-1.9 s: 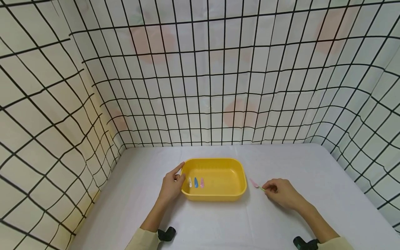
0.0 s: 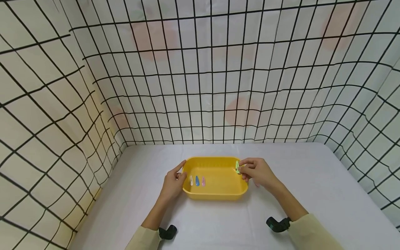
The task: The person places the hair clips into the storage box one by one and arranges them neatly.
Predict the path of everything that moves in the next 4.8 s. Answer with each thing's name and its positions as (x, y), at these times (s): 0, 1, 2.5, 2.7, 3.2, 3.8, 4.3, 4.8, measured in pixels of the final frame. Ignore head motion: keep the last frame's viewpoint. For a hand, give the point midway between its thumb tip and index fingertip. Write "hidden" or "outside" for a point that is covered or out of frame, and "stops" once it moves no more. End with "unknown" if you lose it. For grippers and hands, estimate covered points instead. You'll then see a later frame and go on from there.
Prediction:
light green hair clip: (238, 167) (214, 175) (209, 181) stops
right hand: (241, 168) (218, 174) (212, 180) (212, 181) (217, 176) (242, 169) (258, 171) (259, 177)

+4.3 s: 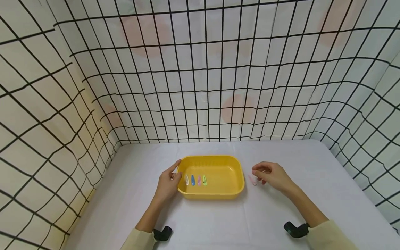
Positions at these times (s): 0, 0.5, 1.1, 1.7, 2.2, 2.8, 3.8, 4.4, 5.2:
pink hair clip: (252, 180) (252, 180) (252, 180) (253, 178) (255, 177) (257, 171) (231, 167) (216, 171) (211, 180)
right hand: (254, 170) (255, 176) (253, 180) (255, 181) (256, 178) (259, 171) (233, 166) (218, 169) (213, 178)

